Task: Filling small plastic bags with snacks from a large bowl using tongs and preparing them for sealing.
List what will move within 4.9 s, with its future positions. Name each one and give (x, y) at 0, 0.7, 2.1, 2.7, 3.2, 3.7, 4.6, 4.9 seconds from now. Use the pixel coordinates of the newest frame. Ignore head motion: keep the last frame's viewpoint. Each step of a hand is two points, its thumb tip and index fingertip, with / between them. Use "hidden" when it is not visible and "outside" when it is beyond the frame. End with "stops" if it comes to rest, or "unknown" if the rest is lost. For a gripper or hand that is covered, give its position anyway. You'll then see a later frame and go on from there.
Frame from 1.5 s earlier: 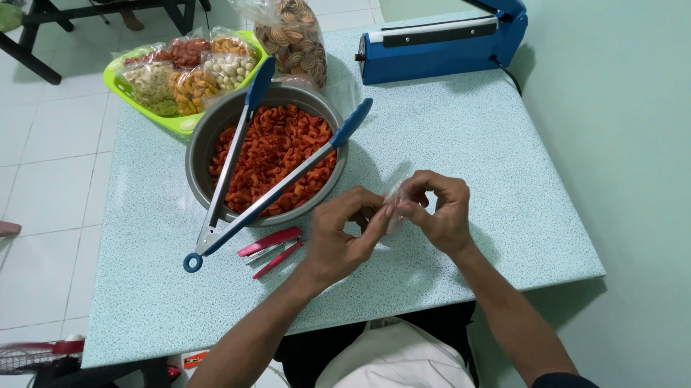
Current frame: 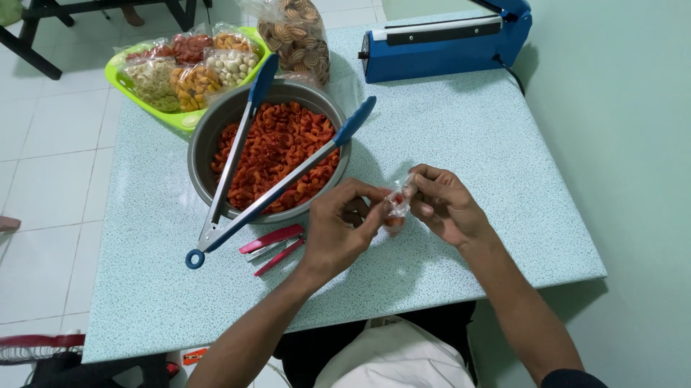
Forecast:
small clear plastic bag of red snacks: (397, 203) (399, 229) (404, 218) (402, 216) (402, 217) (402, 214) (396, 208) (393, 210)
left hand: (389, 203)/(389, 194) (382, 207)/(382, 197) (402, 226)/(404, 225) (398, 223)/(400, 226) (413, 232)/(407, 206) (417, 242)/(404, 224) (401, 232)/(390, 221) (379, 210)/(375, 195)
right hand: (416, 179)/(406, 179) (404, 218)/(402, 186) (410, 182)/(417, 183) (412, 181)/(416, 181) (405, 186)/(408, 182) (405, 185)/(406, 182) (375, 239)/(376, 174) (371, 240)/(374, 179)

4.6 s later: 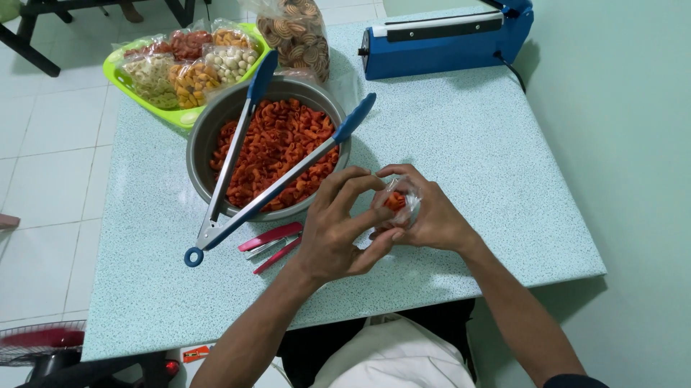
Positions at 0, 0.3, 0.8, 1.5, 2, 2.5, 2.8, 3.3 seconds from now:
left hand: (401, 229)/(390, 218) (379, 207)/(375, 192) (388, 211)/(383, 213) (399, 220)/(381, 203) (375, 213)/(372, 218) (292, 184)/(225, 131) (304, 186)/(245, 126) (299, 177)/(245, 113)
right hand: (374, 236)/(376, 171) (371, 238)/(374, 176) (369, 232)/(375, 180) (365, 240)/(364, 201) (372, 232)/(381, 192) (367, 234)/(373, 187) (366, 238)/(370, 193) (367, 241)/(369, 197)

